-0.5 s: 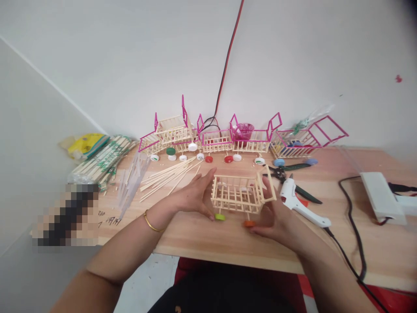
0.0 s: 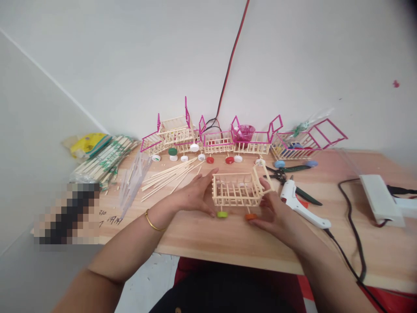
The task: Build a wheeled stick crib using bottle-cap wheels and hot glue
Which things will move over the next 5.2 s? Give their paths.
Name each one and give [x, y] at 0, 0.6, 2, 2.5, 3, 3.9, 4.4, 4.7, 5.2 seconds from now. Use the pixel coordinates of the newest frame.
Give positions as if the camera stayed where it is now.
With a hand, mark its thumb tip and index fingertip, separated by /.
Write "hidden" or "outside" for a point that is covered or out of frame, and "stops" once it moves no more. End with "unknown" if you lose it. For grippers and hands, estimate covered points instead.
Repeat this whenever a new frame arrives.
left hand: [216, 219]/[219, 169] [212, 208]/[215, 166] [213, 213]/[216, 168] [214, 214]/[215, 167] [216, 217]/[216, 166] [219, 213]/[217, 166] [218, 216]/[213, 162] [218, 217]/[215, 164] [217, 215]/[216, 165]
right hand: [249, 216]/[258, 182] [251, 213]/[254, 196] unknown

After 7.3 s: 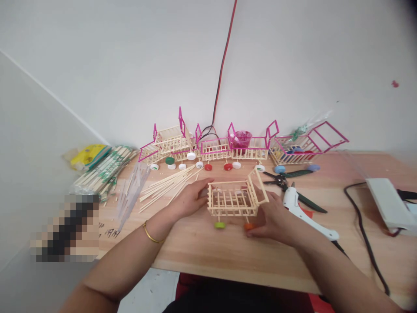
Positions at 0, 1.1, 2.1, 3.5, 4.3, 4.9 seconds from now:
left hand: [209, 198]/[214, 180] [209, 197]/[216, 192] [208, 198]/[216, 193] [208, 193]/[213, 195] [208, 193]/[212, 194] [204, 184]/[206, 189]

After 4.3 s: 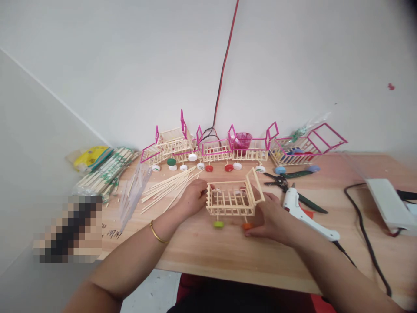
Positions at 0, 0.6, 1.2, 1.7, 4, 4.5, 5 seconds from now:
left hand: [209, 194]/[213, 195] [205, 184]/[208, 190] [198, 174]/[201, 185] [195, 170]/[198, 179] [211, 221]/[213, 175] [210, 225]/[213, 173] [209, 212]/[211, 175]
right hand: [246, 231]/[239, 198] [247, 231]/[243, 185] [247, 231]/[242, 185] [247, 230]/[241, 190] [246, 228]/[242, 198] [247, 231]/[241, 188] [245, 230]/[239, 187]

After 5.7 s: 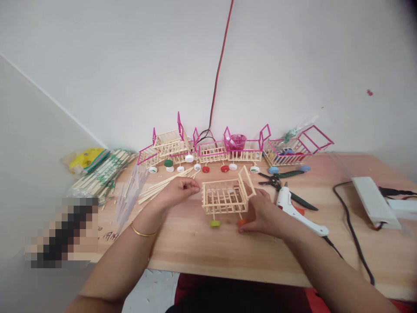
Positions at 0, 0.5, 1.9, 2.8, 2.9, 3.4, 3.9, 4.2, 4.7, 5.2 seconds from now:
left hand: [201, 190]/[199, 191] [194, 173]/[195, 182] [204, 194]/[208, 194] [202, 192]/[207, 193] [201, 191]/[207, 191] [201, 179]/[203, 185] [202, 189]/[209, 176] [205, 198]/[212, 177] stops
right hand: [241, 229]/[235, 196] [242, 229]/[234, 192] [241, 229]/[235, 193] [240, 229]/[235, 186] [240, 228]/[237, 184] [241, 227]/[237, 188] [240, 226]/[238, 182] [240, 227]/[236, 183] [240, 222]/[235, 187] [242, 219]/[238, 181]

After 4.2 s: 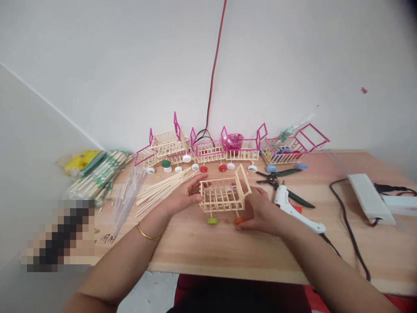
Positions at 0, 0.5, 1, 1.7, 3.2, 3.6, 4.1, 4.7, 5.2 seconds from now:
left hand: [202, 198]/[210, 176] [204, 199]/[210, 176] [204, 200]/[209, 177] [205, 202]/[211, 180] [208, 216]/[214, 182] [203, 217]/[212, 182] [205, 210]/[213, 190] [201, 202]/[208, 182] [200, 202]/[208, 187]
right hand: [238, 227]/[234, 182] [238, 221]/[233, 186] [240, 218]/[236, 180] [241, 213]/[236, 181] [242, 212]/[234, 186] [242, 215]/[233, 192] [241, 216]/[235, 201] [242, 226]/[236, 204] [242, 225]/[236, 212]

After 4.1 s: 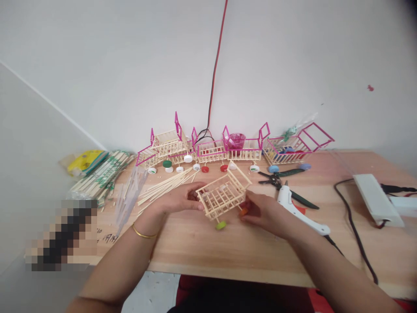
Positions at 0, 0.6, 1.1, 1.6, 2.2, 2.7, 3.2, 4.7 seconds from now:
left hand: [206, 211]/[214, 190] [203, 202]/[210, 182] [202, 202]/[210, 188] [202, 207]/[211, 191] stops
right hand: [243, 217]/[237, 201] [244, 227]/[238, 205] [244, 226]/[238, 212] [245, 218]/[234, 198] [244, 212]/[236, 202] [244, 203]/[236, 199] [240, 206]/[236, 201] [238, 209]/[237, 202]

